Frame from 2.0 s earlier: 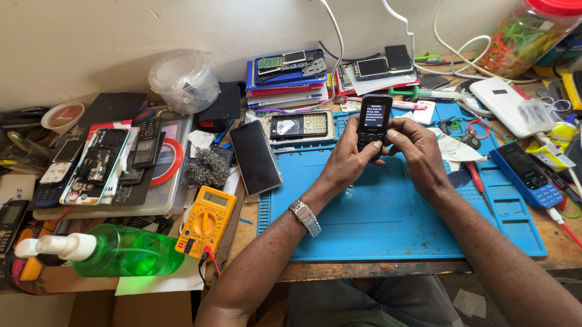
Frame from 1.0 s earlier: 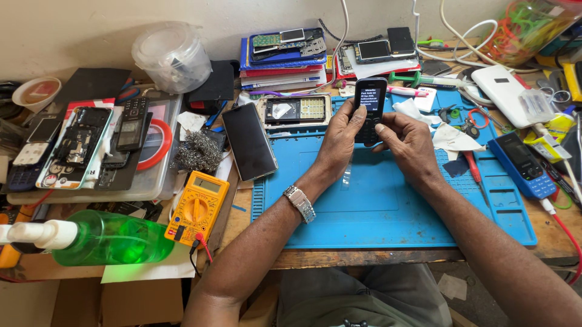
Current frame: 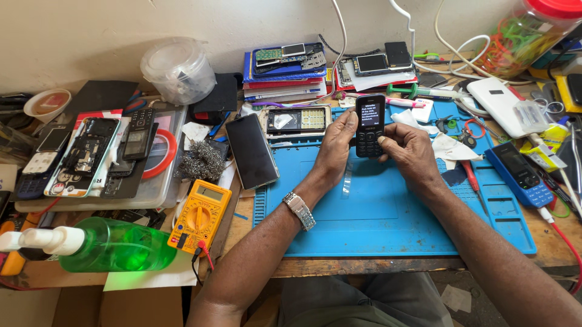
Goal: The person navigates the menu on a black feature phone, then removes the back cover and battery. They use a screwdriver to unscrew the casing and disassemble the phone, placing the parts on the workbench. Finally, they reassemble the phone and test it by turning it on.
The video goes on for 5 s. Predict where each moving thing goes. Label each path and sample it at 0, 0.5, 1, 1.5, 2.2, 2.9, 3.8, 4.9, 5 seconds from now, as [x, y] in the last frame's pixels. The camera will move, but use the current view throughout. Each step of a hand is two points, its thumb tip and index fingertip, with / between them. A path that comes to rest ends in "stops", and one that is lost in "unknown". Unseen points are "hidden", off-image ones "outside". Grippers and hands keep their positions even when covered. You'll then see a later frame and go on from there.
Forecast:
black feature phone: [369, 125] [370, 127] [369, 126] [369, 126] [370, 127] [371, 127] [350, 131] stops
left hand: [355, 113]/[373, 113] [356, 116]/[372, 110] [354, 115]/[371, 112] [354, 116]/[370, 112] [356, 117]/[372, 110] [357, 119]/[372, 111] [357, 119]/[348, 100] [366, 144]/[364, 103] [364, 142]/[358, 103]
right hand: [379, 140]/[374, 138] [379, 142]/[374, 139] [379, 141]/[373, 136] [379, 140]/[375, 135] [379, 142]/[376, 138] [380, 141]/[375, 137] [363, 157]/[360, 135] [358, 166]/[361, 126] [360, 164]/[362, 124]

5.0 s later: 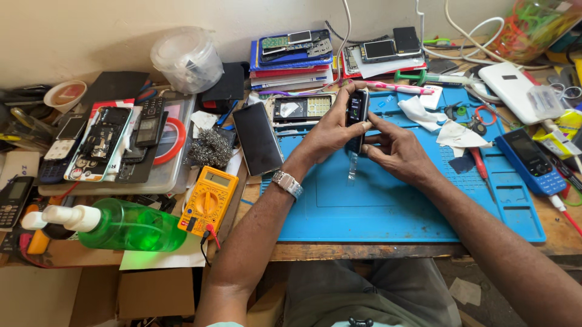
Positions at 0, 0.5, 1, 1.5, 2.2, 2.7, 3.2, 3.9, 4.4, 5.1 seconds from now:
black feature phone: [356, 118] [365, 114] [368, 112] [364, 114] [360, 114] [357, 118] [372, 116] [363, 118] [370, 125] [371, 128]
dark phone back cover: hidden hidden hidden hidden [365, 115] [421, 117] [423, 121] stops
black and white phone battery: hidden hidden hidden hidden hidden [358, 124] [386, 121] [426, 118] [432, 126] [432, 126]
red SIM card: hidden hidden hidden hidden hidden hidden hidden [356, 122] [365, 125] [369, 127]
left hand: [370, 126]/[365, 87] [379, 132]/[367, 71] [385, 139]/[375, 75] [381, 135]/[367, 73] [367, 119]/[349, 84] [348, 97]/[369, 87] [369, 104]/[382, 83] [353, 97]/[373, 97] [346, 97]/[377, 101] [353, 98]/[387, 106]
right hand: [365, 149]/[369, 109] [375, 145]/[375, 97] [378, 149]/[382, 97] [378, 145]/[370, 101] [373, 146]/[368, 102] [448, 112]/[445, 95] [382, 130]/[385, 106] [435, 114]/[441, 100] [370, 132]/[369, 124] [368, 136]/[369, 130]

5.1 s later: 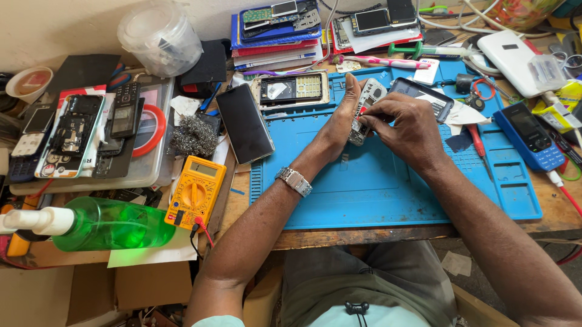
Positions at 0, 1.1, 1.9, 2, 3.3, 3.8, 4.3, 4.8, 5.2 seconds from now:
black feature phone: [366, 111] [360, 109] [356, 107] [355, 101] [370, 150] [384, 158] [380, 168] stops
red SIM card: [364, 110] [357, 109] [357, 108] [360, 108] [404, 100] stops
left hand: [347, 78]/[383, 86] [332, 74]/[371, 82] [332, 75]/[365, 76] [337, 80]/[361, 69] [377, 134]/[378, 130] [381, 146]/[389, 131] [364, 160]/[385, 137] stops
right hand: [363, 120]/[364, 113] [365, 119]/[362, 103] [366, 115]/[374, 85] [385, 103]/[389, 79] [475, 155]/[484, 135] [396, 171]/[388, 132] [375, 185]/[370, 147] [377, 182]/[374, 146] [376, 170]/[369, 153]

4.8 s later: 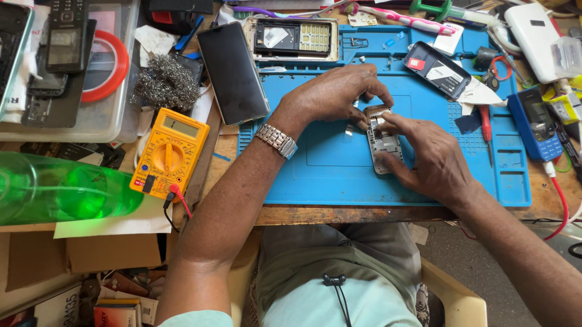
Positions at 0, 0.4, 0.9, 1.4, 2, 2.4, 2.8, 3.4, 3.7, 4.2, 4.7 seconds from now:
black feature phone: [384, 140] [380, 140] [383, 142] [381, 139] [383, 139] [396, 133] [392, 146] stops
left hand: [364, 129]/[390, 105] [365, 129]/[389, 106] [366, 127]/[392, 106] [364, 128]/[390, 103] [363, 134]/[400, 98] [358, 150]/[371, 105] [377, 136]/[405, 97] [360, 179]/[371, 133] [340, 192]/[343, 145] [341, 190]/[333, 149] [342, 185]/[335, 145]
right hand: [379, 155]/[384, 114] [379, 142]/[376, 122] [383, 138]/[376, 118] [381, 138]/[375, 115] [455, 67]/[464, 38] [506, 119]/[516, 102] [546, 134]/[557, 122] outside outside [505, 101]/[504, 77] [555, 53]/[562, 38]

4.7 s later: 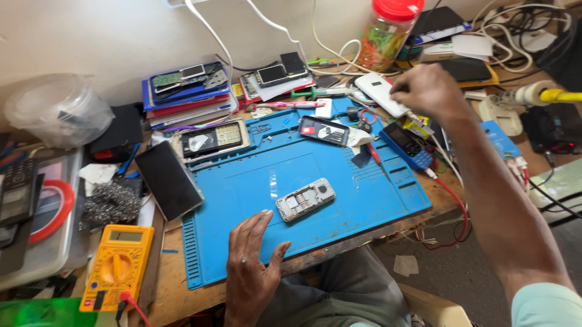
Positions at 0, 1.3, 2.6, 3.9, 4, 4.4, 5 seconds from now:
left hand: [288, 244]/[268, 213] [289, 166]/[281, 132] [112, 133]/[102, 127] [234, 128]/[222, 116] [233, 128]/[222, 116] [244, 132]/[235, 120] [294, 242]/[267, 203]
right hand: [395, 99]/[393, 90] [464, 144]/[462, 134] [390, 150]/[399, 137] [337, 95]/[325, 86] [336, 97]/[324, 89] [330, 87]/[319, 84] [318, 172]/[326, 133]

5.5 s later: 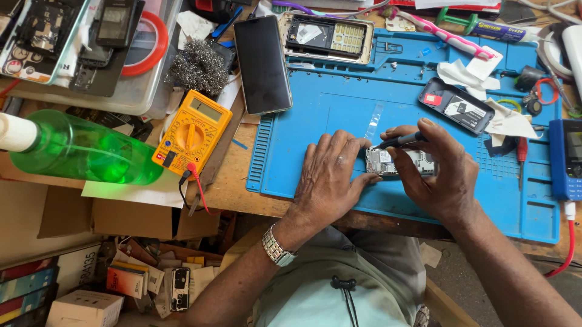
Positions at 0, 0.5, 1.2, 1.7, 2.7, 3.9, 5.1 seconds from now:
black precision screwdriver: [405, 139] [397, 137] [381, 132] [380, 128] [388, 123] [388, 126] [404, 118]
right hand: [392, 149]/[421, 119] [382, 149]/[413, 120] [382, 142]/[380, 100] [374, 146]/[368, 107] [385, 140]/[389, 98] [386, 140]/[393, 96] [390, 135]/[425, 75]

